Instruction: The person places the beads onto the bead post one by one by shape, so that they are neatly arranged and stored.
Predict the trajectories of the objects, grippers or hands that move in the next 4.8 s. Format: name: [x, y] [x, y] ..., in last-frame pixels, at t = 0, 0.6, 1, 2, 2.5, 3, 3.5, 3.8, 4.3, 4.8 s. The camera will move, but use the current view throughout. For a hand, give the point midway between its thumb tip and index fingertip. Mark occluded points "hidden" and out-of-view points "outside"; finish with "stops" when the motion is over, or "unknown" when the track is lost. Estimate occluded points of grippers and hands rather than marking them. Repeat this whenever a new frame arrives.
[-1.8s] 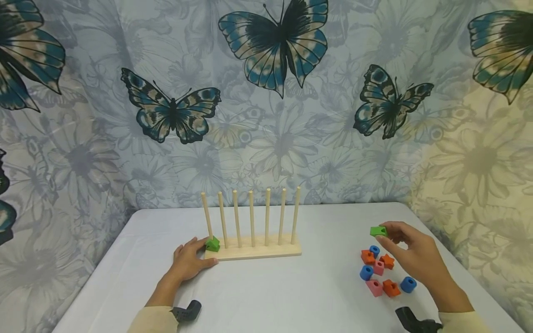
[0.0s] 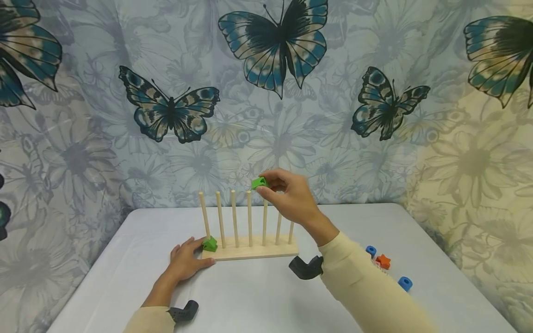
green triangular bead: [259, 183] [226, 182] [211, 183] [201, 190] [204, 199] [205, 211] [207, 222] [208, 225] [209, 237] [209, 237]
right hand: [265, 185] [231, 182] [214, 183] [203, 188] [207, 195] [210, 208] [212, 219] [213, 222] [215, 221] [224, 211]

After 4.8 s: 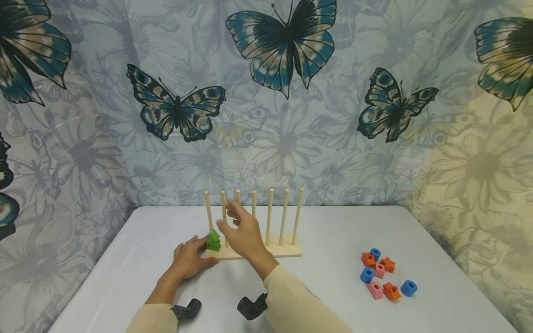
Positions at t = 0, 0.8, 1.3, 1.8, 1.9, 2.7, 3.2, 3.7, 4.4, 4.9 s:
orange star bead: [368, 259] [368, 259] [368, 259] [368, 259] [368, 259] [368, 259] [368, 259] [368, 259] [369, 258] [366, 242]
right hand: [229, 210] [289, 214] [332, 222] [369, 226] [374, 227] [380, 242] [378, 247] [375, 255] [376, 259] [369, 242]

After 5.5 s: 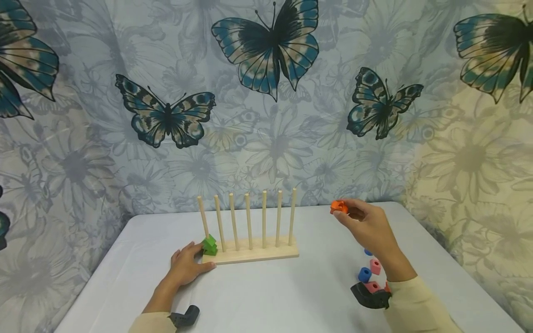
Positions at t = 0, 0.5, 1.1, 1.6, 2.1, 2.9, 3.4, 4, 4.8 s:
orange star bead: [339, 207] [317, 193] [277, 182] [250, 181] [233, 184] [231, 192] [231, 198] [232, 204] [234, 222]
right hand: [344, 209] [319, 195] [280, 184] [253, 182] [236, 184] [234, 192] [236, 198] [237, 204] [238, 223]

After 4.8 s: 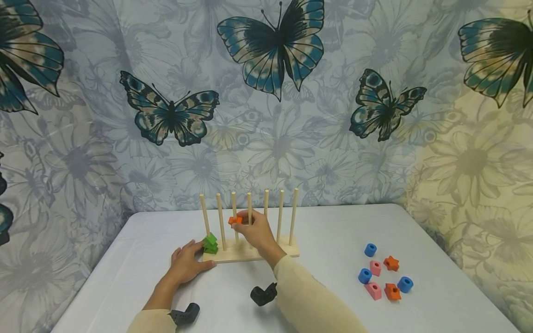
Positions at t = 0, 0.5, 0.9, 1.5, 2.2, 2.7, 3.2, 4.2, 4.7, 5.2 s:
orange star bead: [236, 221] [237, 232] [238, 245] stops
orange star bead: [391, 264] [391, 264] [391, 264] [391, 264] [391, 264] [391, 264] [391, 264] [391, 262] [395, 257] [387, 233]
right hand: [240, 222] [242, 233] [247, 239] [267, 233] [323, 231] [391, 228] [417, 239] [397, 260] [400, 254] [391, 232]

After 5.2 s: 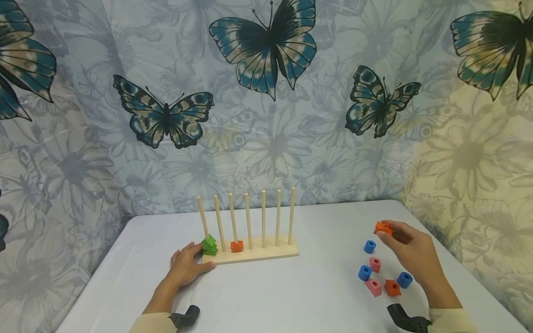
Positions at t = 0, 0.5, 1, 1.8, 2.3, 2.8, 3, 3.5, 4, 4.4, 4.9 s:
orange star bead: [383, 229] [361, 215] [326, 201] [267, 184] [243, 183] [230, 189] [230, 192] [231, 198] [231, 205] [232, 213] [234, 223]
right hand: [389, 228] [366, 215] [331, 203] [269, 185] [246, 183] [233, 189] [232, 193] [234, 198] [236, 205] [237, 213] [238, 222]

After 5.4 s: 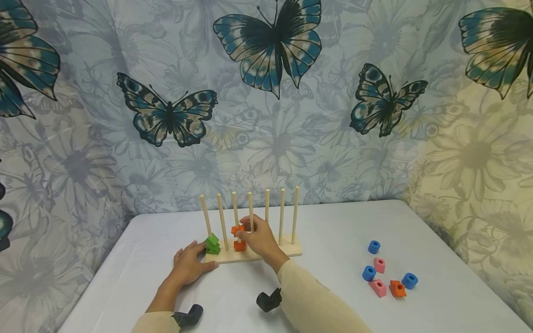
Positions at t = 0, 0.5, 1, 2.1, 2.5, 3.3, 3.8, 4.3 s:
right hand: [245, 228] [253, 224] [277, 222] [381, 245] [402, 256] [402, 281] [399, 285] [401, 287]

